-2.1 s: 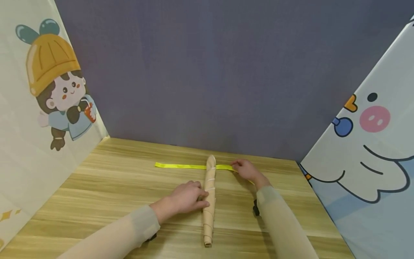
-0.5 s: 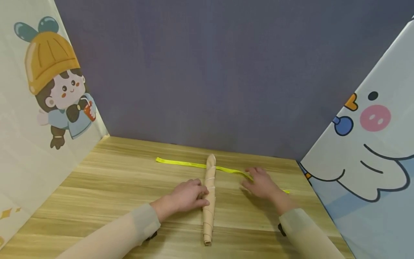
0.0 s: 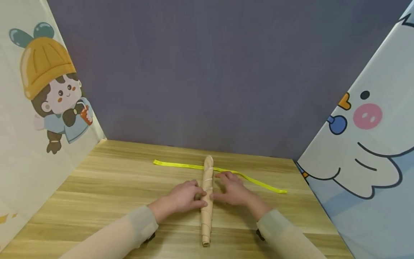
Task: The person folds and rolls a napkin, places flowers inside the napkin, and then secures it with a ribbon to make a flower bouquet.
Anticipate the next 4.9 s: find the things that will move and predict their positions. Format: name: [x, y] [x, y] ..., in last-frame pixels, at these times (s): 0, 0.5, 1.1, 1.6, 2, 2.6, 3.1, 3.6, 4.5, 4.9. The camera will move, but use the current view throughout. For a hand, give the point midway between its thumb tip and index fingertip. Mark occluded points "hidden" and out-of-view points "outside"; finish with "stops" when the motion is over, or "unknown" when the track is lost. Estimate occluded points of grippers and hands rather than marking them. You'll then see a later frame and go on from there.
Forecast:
yellow satin ribbon: [220, 170] [220, 170] [220, 170] [220, 170] [220, 170] [218, 169] [217, 171] [217, 172] [217, 179] [216, 183]
left hand: [207, 202] [206, 202] [207, 196] [207, 197] [207, 196] [202, 182] unknown
right hand: [214, 187] [210, 198] [210, 197] [212, 192] [215, 187] unknown

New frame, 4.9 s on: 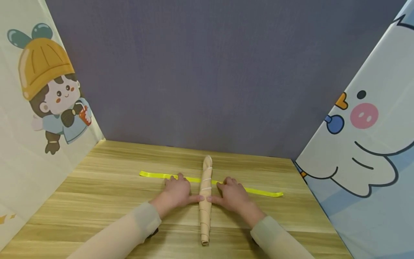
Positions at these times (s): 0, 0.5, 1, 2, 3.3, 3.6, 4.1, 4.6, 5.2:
yellow satin ribbon: [215, 183] [214, 188] [214, 189] [213, 195] stops
left hand: [194, 193] [194, 197] [196, 193] [197, 202] [197, 204] [195, 204] [195, 204] [194, 198] [172, 188]
right hand: [214, 193] [214, 198] [215, 197] [215, 205] [216, 206] [216, 206] [215, 206] [217, 202] [248, 196]

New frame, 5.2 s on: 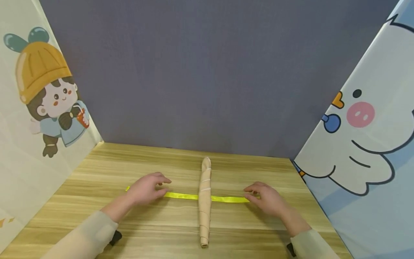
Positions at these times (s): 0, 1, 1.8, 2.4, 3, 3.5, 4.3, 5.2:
left hand: [170, 189] [163, 195] [168, 197] [167, 197] [173, 193] [172, 194] [169, 196] [193, 185]
right hand: [246, 196] [254, 199] [248, 202] [251, 204] [248, 201] [250, 201] [255, 205] [234, 185]

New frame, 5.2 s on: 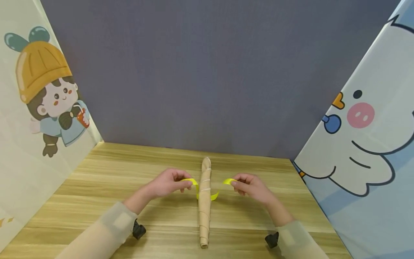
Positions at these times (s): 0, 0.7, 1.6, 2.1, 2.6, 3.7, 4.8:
left hand: [193, 185] [198, 181] [202, 181] [201, 182] [200, 178] [203, 175] [211, 179]
right hand: [234, 186] [227, 179] [221, 184] [222, 184] [224, 183] [221, 177] [208, 170]

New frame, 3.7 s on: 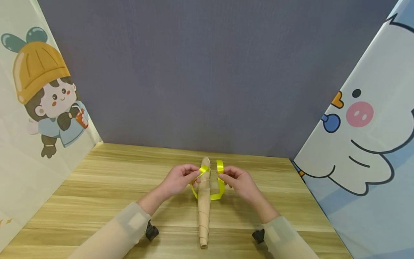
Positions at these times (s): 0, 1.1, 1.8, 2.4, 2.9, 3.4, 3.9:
yellow satin ribbon: [213, 197] [213, 190] [210, 187] [211, 187] [210, 186] [210, 185] [209, 183]
left hand: [202, 175] [210, 179] stops
right hand: [221, 176] [207, 170] [212, 172] [217, 170] [219, 169] [218, 176] [211, 186]

